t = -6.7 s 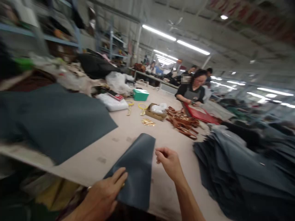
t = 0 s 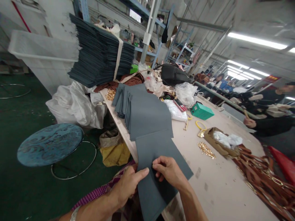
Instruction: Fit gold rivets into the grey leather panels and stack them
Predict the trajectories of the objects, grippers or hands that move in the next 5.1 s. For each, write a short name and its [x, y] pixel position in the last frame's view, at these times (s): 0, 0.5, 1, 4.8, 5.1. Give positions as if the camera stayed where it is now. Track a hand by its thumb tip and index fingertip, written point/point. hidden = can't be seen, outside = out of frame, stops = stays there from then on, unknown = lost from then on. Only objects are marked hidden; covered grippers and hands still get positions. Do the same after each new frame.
grey leather panel: [159, 172] [180, 179] [180, 179] hidden hidden
handful of gold rivets: hidden hidden hidden [174, 199] [168, 191]
left hand: [151, 170]/[153, 170] [149, 189]/[165, 174] [148, 194]/[167, 179] [176, 199]/[180, 203] [169, 190]/[172, 197]
right hand: [153, 166]/[153, 166] [178, 170]/[176, 176] [200, 152]/[201, 153] unknown

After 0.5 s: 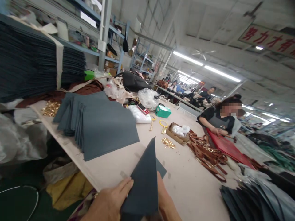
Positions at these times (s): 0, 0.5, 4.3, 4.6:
handful of gold rivets: hidden hidden [136, 207] [130, 201]
left hand: [113, 210]/[131, 183] [113, 217]/[134, 187] [136, 205]/[142, 207] [129, 201]/[135, 206]
right hand: [142, 174]/[142, 180] [163, 147]/[164, 149] unknown

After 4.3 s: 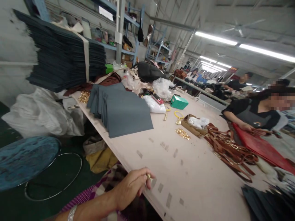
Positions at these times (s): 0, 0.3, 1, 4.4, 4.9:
handful of gold rivets: [149, 177] [144, 172] hidden hidden hidden
left hand: [149, 175]/[155, 179] [144, 171]/[148, 176] [120, 160]/[122, 165] unknown

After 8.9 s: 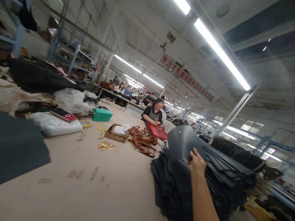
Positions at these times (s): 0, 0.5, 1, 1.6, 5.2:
grey leather panel: [182, 150] [186, 167] [153, 162] hidden hidden
right hand: [188, 149]/[192, 148] [194, 174]/[198, 173] [93, 216]/[97, 205] outside [74, 170]/[76, 172]

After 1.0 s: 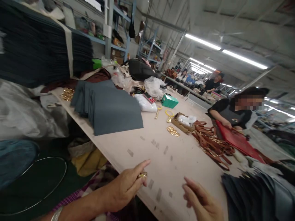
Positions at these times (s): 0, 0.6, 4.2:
handful of gold rivets: [143, 176] [104, 158] hidden
left hand: [144, 177]/[151, 162] [112, 155]/[117, 150] unknown
right hand: [177, 185]/[176, 178] [125, 141]/[124, 143] [160, 139]/[160, 141]

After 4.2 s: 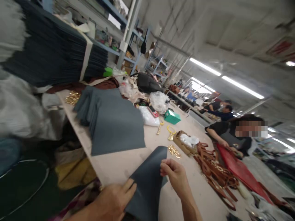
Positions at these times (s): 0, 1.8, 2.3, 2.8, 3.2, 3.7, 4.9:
grey leather panel: hidden [182, 188] hidden outside hidden hidden hidden
right hand: [161, 165]/[159, 167] [206, 171]/[204, 164] outside unknown

